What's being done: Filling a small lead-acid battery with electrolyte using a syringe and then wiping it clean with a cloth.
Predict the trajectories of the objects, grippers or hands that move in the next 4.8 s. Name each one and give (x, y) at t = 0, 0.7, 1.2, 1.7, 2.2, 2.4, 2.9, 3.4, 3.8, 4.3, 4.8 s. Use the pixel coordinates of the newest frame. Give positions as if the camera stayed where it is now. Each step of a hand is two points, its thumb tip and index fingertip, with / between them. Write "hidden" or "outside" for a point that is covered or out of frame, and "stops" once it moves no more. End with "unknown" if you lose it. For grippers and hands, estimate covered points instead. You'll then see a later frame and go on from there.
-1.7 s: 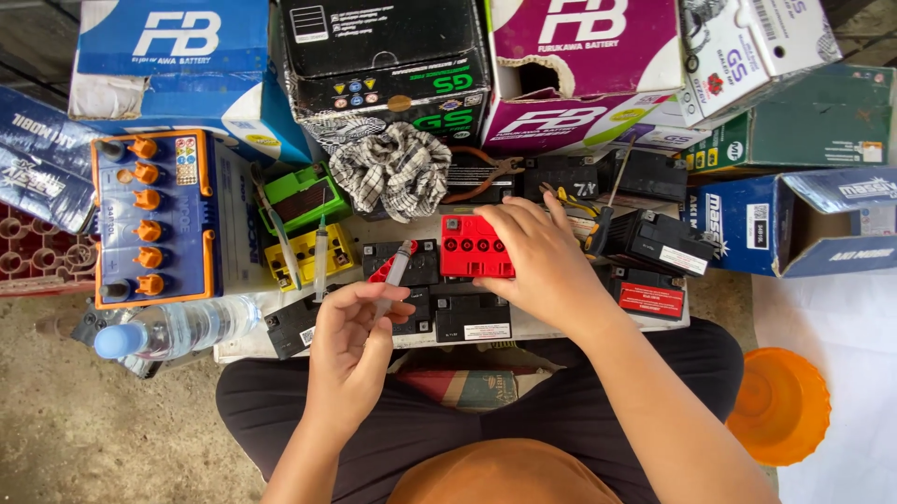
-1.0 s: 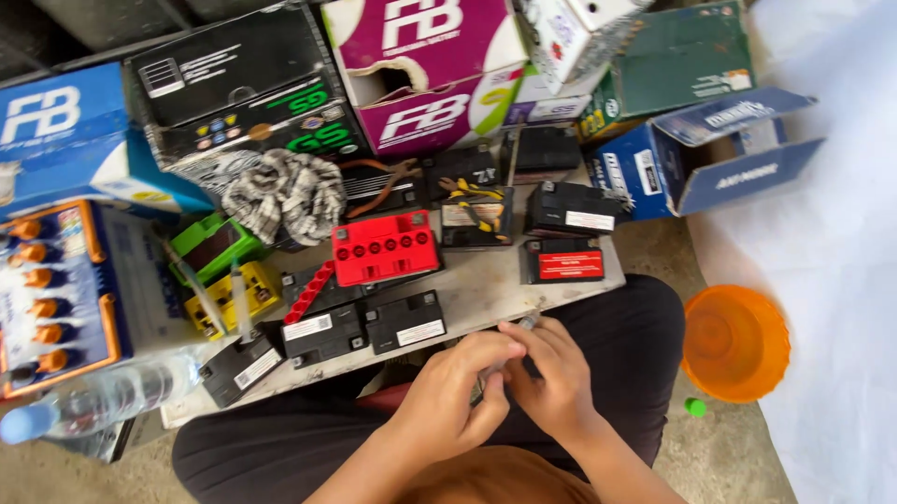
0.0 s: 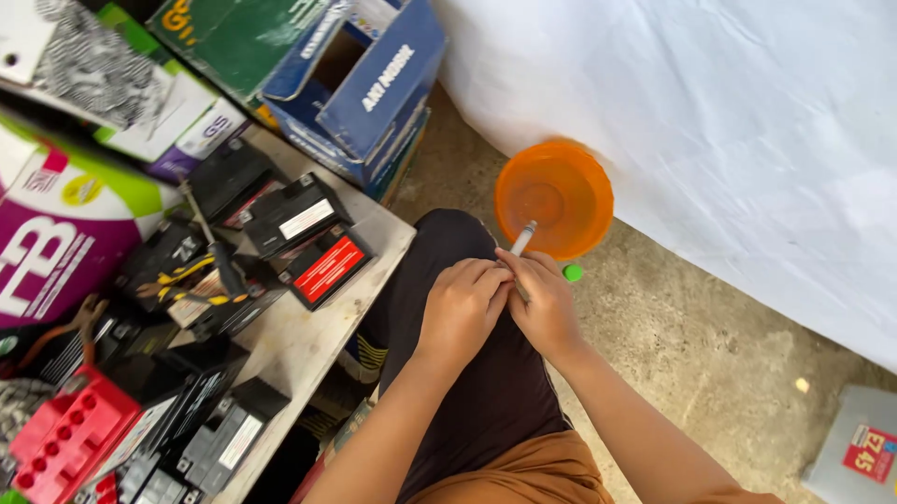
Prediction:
clear plastic syringe: (517, 248) (550, 179) (550, 175) (551, 178) (552, 180) (552, 181) (549, 184) (546, 187) (478, 221) (321, 319) (198, 482)
left hand: (509, 281)/(510, 274) (533, 208)/(538, 200) (536, 201)/(539, 198) (536, 208)/(541, 200) (538, 211)/(541, 202) (540, 209)/(541, 203) (540, 212)/(536, 208) (526, 219)/(535, 209) (448, 269)/(455, 263) (321, 386)/(303, 380) (231, 478)/(179, 472)
right hand: (505, 275)/(495, 248) (541, 200)/(538, 181) (544, 191)/(543, 175) (548, 195)/(547, 180) (550, 193)/(550, 178) (551, 195)/(550, 180) (550, 192)/(551, 179) (546, 196)/(542, 183) (481, 227)/(467, 208) (338, 318)/(308, 307) (205, 461)/(147, 466)

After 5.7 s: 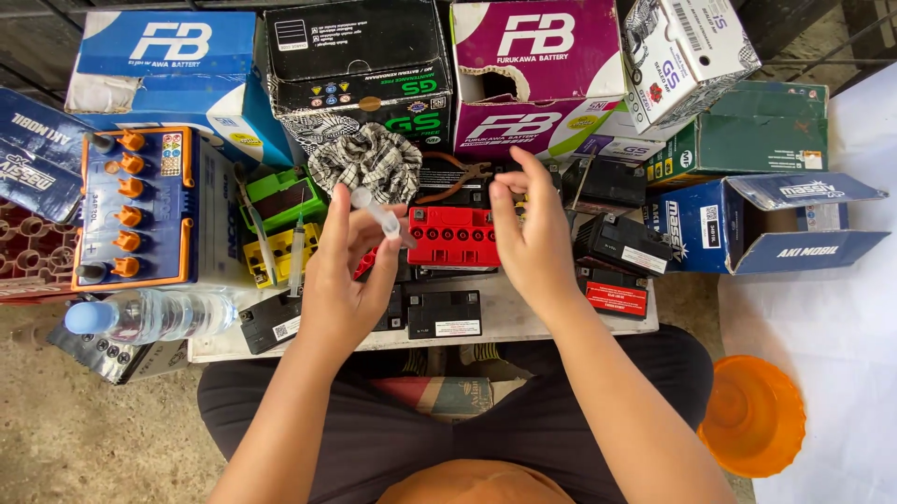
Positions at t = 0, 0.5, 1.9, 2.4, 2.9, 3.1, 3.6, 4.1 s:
clear plastic syringe: (384, 220) (391, 189) (416, 199) (418, 203) stops
left hand: (394, 239)/(338, 177) (395, 217)/(366, 153) (413, 224)/(417, 168) (416, 222)/(422, 175) (419, 224)/(420, 179) (419, 224)/(421, 181) stops
right hand: (493, 188)/(513, 152) (477, 176)/(495, 150) (472, 178)/(485, 163) (472, 176)/(480, 164) stops

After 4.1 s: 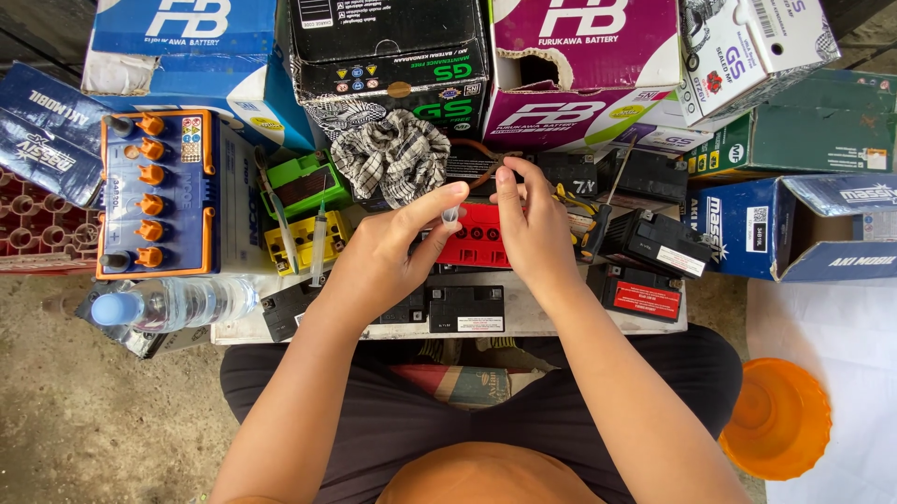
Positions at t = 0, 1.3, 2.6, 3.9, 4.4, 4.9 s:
left hand: (448, 225)/(457, 188) (451, 230)/(458, 190) (446, 201)/(436, 155) (445, 201)/(427, 179) (440, 202)/(412, 179) (442, 203)/(408, 180)

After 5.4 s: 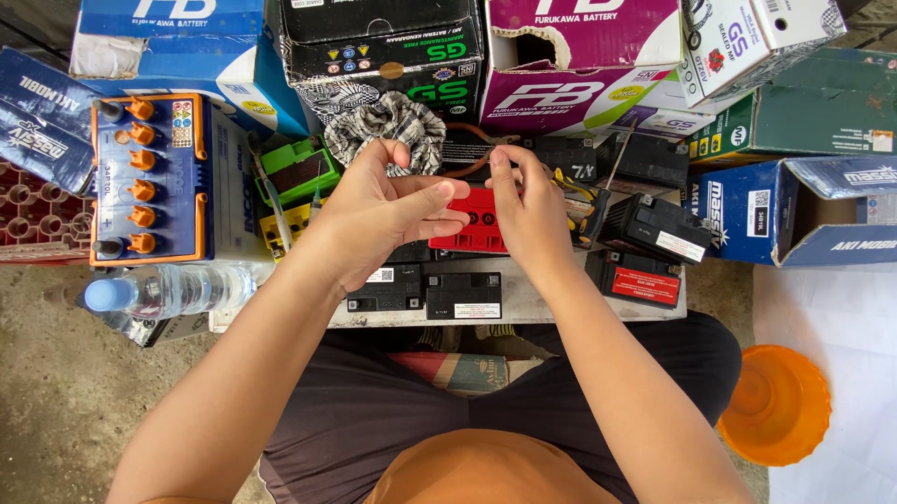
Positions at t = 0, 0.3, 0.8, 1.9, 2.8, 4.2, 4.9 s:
clear plastic syringe: (437, 207) (439, 207) (442, 206) (398, 196) (390, 222) (600, 335) (737, 425)
left hand: (440, 191)/(404, 168) (442, 192)/(407, 168) (450, 244)/(440, 166) (414, 209)/(410, 184) (403, 233)/(399, 207) (574, 352)/(616, 336) (719, 436)/(753, 410)
right hand: (496, 160)/(496, 158) (496, 159)/(495, 158) (498, 161)/(497, 157) (488, 160)/(481, 157) (471, 266)/(474, 198) (591, 383)/(612, 352) (713, 437)/(724, 440)

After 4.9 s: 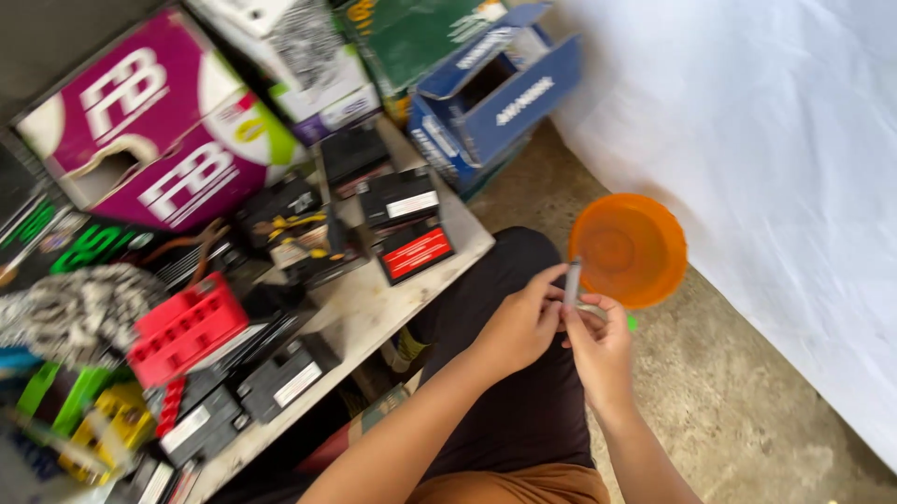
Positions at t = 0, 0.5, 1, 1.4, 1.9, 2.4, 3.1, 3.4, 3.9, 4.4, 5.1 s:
clear plastic syringe: (572, 286) (628, 258) (624, 245) (624, 244) (618, 250) (617, 246) (636, 227) (636, 231) (639, 228) (632, 223) (633, 220)
left hand: (555, 311)/(565, 267) (632, 273)/(629, 251) (623, 244)/(609, 236) (626, 247)/(603, 242) (620, 254)/(593, 248) (613, 246)/(593, 239) (628, 240)/(642, 239) (619, 256)/(641, 243) (628, 249)/(652, 242) (620, 249)/(645, 243) (618, 244)/(643, 237)
right hand: (569, 308)/(584, 300) (619, 273)/(626, 286) (626, 256)/(634, 271) (623, 254)/(633, 268) (615, 261)/(630, 271) (614, 260)/(632, 268) (630, 252)/(642, 258) (642, 249)/(651, 255) (652, 242)/(666, 233) (646, 239)/(662, 232) (643, 242)/(662, 235)

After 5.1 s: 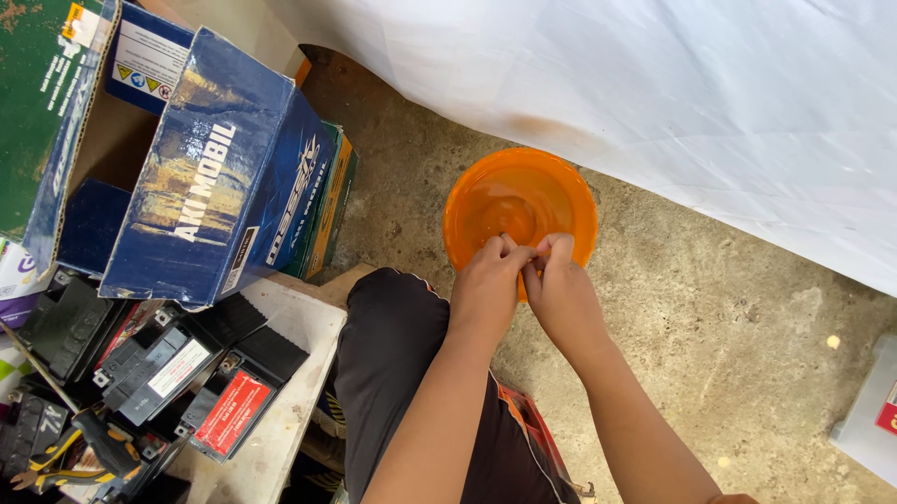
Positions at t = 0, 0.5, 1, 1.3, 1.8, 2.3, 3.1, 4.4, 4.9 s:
clear plastic syringe: (509, 244) (509, 243) (510, 244) (513, 245) (515, 243) (511, 241) (516, 247) (524, 264) (525, 257)
right hand: (530, 267)/(545, 253) (530, 267)/(543, 254) (528, 269)/(544, 258) (525, 269)/(548, 259) (526, 267)/(552, 263) (528, 272)/(548, 259) (530, 273)/(553, 262) (542, 294)/(572, 287) (554, 302)/(585, 294)

